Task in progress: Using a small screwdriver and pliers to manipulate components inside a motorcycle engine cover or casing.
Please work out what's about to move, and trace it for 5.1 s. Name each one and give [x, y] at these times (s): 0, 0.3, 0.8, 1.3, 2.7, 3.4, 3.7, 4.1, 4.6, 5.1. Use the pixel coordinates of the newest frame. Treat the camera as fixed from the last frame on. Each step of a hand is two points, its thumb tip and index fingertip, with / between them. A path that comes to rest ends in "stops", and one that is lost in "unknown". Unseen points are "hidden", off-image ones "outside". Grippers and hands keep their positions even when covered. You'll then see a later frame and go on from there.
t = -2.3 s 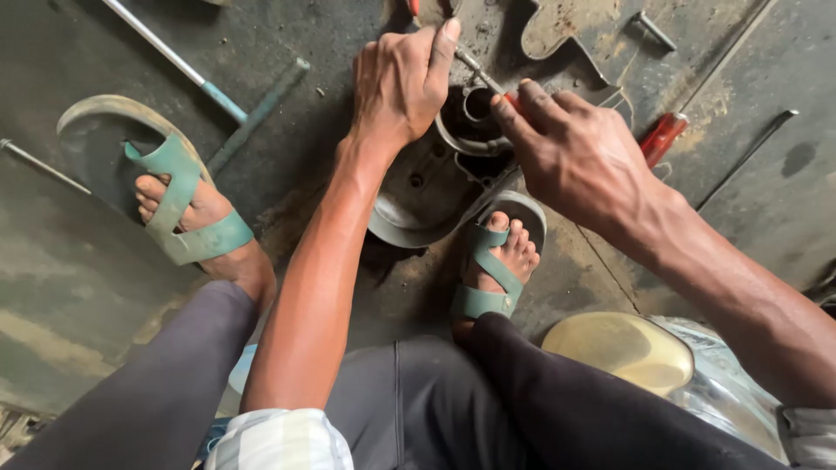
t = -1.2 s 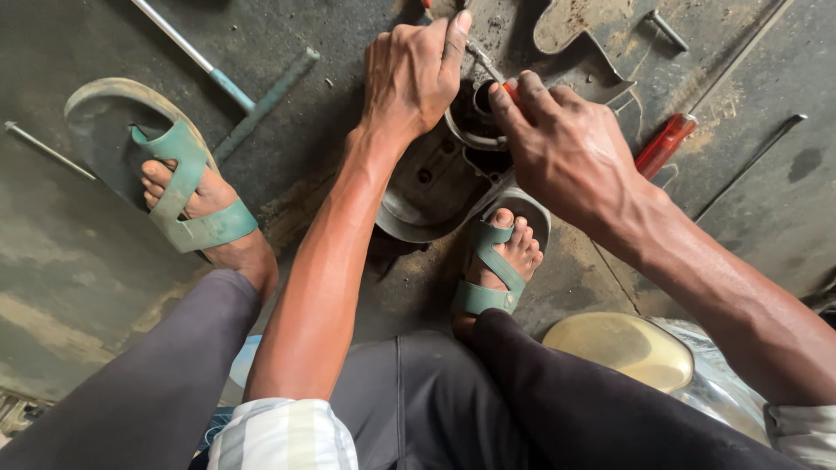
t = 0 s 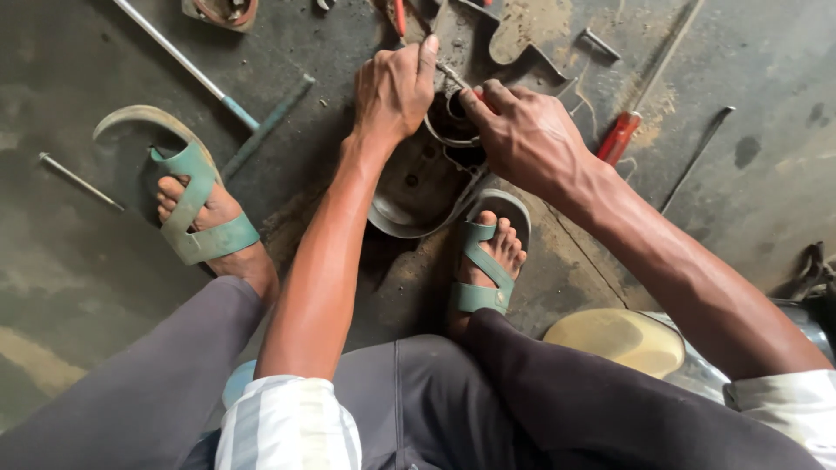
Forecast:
grey metal engine cover: [447, 131] [447, 135] [449, 131] [457, 130] [453, 136] [454, 127] [460, 127] [455, 126] [464, 128] [478, 147]
short red-handled screwdriver: [475, 91] [472, 88] [475, 81] [470, 60] [474, 3] [479, 76] [478, 63] [475, 54] [502, 60] [489, 60]
left hand: [430, 37]/[420, 76] [430, 38]/[424, 71] [430, 36]/[422, 75] [434, 37]/[428, 66] [433, 55]/[414, 52] [429, 52]/[418, 54] [432, 54]/[423, 52] [435, 53]/[420, 50] [432, 58]/[421, 51] [477, 61]/[449, 62]
right hand: [493, 125]/[466, 85] [483, 107]/[463, 87] [489, 99]/[469, 76] [476, 84]/[463, 61] [477, 18]/outside [478, 79]/[478, 66] [474, 69]/[484, 63] [474, 60]/[490, 53] [503, 71]/[516, 56] [482, 62]/[499, 63]

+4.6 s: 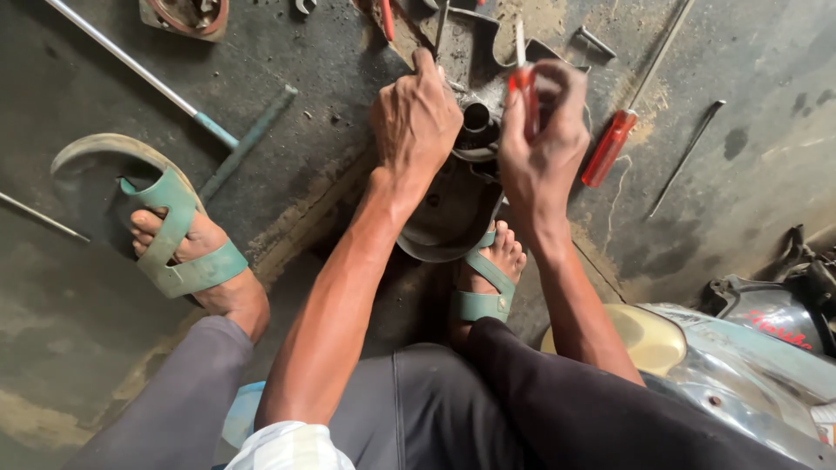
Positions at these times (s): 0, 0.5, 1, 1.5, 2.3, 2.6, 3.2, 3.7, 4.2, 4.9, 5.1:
grey metal engine cover: [474, 144] [493, 170] [475, 171] [493, 176] [480, 166] [475, 169] [465, 171] [473, 176] [476, 181] [473, 179] [478, 184]
short red-handled screwdriver: [522, 78] [505, 75] [511, 78] [514, 88] [510, 103] [501, 84] [488, 88] [501, 86] [501, 86] [505, 94] [506, 87]
left hand: [439, 69]/[426, 60] [492, 77]/[461, 77] [470, 73]/[445, 74] [487, 92]/[451, 70] [456, 91]/[439, 89] [459, 93]/[438, 82] [456, 93]/[438, 84] [468, 93]/[445, 80] [492, 90]/[457, 87] [477, 95]/[451, 86] [481, 89]/[451, 76]
right hand: [523, 90]/[539, 75] [499, 78]/[516, 78] [510, 88]/[520, 81] [514, 99]/[521, 73] [508, 124]/[523, 76] [502, 108]/[512, 66] [486, 113]/[510, 58] [500, 107]/[518, 62] [494, 99]/[504, 79] [503, 114]/[524, 74] [498, 102]/[523, 63]

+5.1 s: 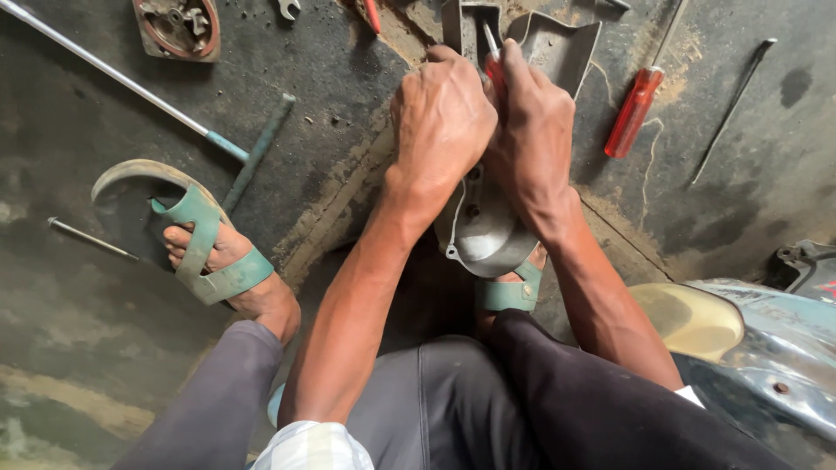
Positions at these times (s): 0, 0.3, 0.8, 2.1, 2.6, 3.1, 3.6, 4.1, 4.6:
grey metal engine cover: [481, 172] [478, 170] [479, 171] [485, 166] [478, 158] [471, 159] [455, 148] [491, 143] [504, 150]
short red-handled screwdriver: [495, 67] [493, 66] [493, 67] [517, 71] [481, 66] [473, 71] [471, 81] [542, 76] [518, 91]
left hand: [471, 73]/[440, 65] [477, 78]/[446, 76] [477, 77]/[441, 67] [480, 82]/[453, 79] [468, 90]/[424, 108] [463, 44]/[420, 126] [457, 34]/[426, 115] [477, 28]/[432, 117] [545, 34]/[475, 108]
right hand: [490, 84]/[509, 38] [491, 90]/[512, 39] [492, 86]/[509, 41] [522, 82]/[542, 45] [492, 76]/[490, 46] [471, 79]/[478, 73] [485, 84]/[471, 87] [559, 76]/[545, 59] [507, 107]/[534, 71]

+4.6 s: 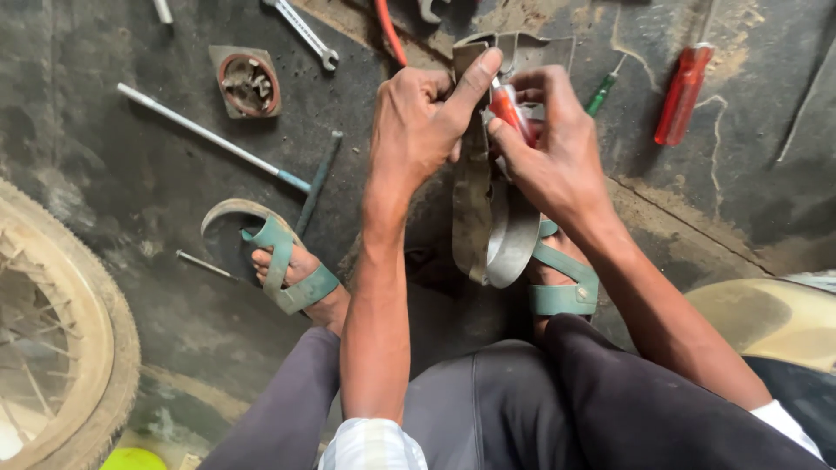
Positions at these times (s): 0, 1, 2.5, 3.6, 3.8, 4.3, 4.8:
grey metal engine cover: [486, 163] [485, 163] [486, 162] [491, 161] [490, 158] [493, 157] [500, 153]
short red-handled screwdriver: [506, 104] [512, 102] [516, 106] [522, 118] [511, 116] [519, 120] [537, 113]
left hand: [496, 59]/[461, 129] [497, 74]/[482, 19] [510, 78]/[489, 31] [510, 81]/[461, 18] [505, 81]/[462, 17] [501, 82]/[461, 25] [503, 81]/[462, 25]
right hand: [495, 121]/[519, 83] [508, 112]/[531, 73] [509, 119]/[525, 83] [515, 132]/[532, 96] [506, 127]/[516, 89] [515, 141]/[531, 98] [532, 126]/[542, 88]

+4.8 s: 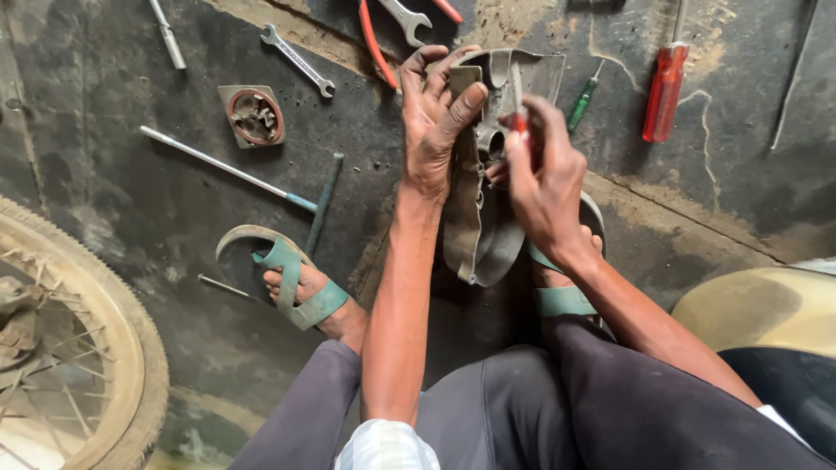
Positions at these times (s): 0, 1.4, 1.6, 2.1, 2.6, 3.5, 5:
short red-handled screwdriver: [520, 123] [535, 123] [504, 142] [511, 134] [504, 131] [498, 121] [504, 132]
right hand: [516, 135]/[522, 99] [529, 140]/[541, 99] [506, 166]/[502, 112] [513, 156]/[506, 106] [512, 154]/[495, 103] [501, 137]/[498, 91] [506, 144]/[498, 102]

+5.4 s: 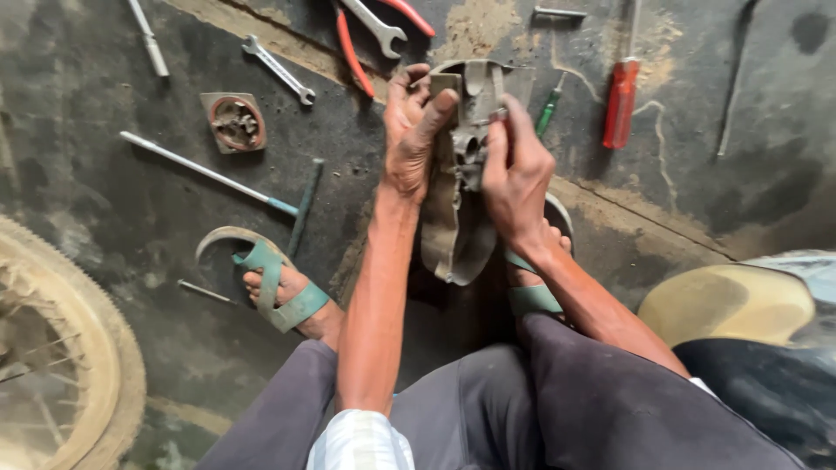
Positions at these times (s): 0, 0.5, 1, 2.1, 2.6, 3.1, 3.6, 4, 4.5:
short red-handled screwdriver: [500, 111] [483, 142] [471, 127] [470, 111] [480, 130] [501, 119] [497, 122] [495, 120] [518, 129]
left hand: [447, 101]/[424, 64] [443, 99]/[427, 65] [440, 100]/[427, 65] [443, 98]/[424, 64] [439, 99]/[423, 67] [440, 98]/[437, 60] [443, 95]/[443, 58] stops
right hand: [497, 125]/[504, 95] [479, 153]/[476, 116] [466, 133]/[471, 97] [468, 110]/[475, 106] [476, 135]/[479, 120] [504, 136]/[495, 98] [501, 134]/[494, 104] [496, 131]/[494, 103] [509, 133]/[514, 106]

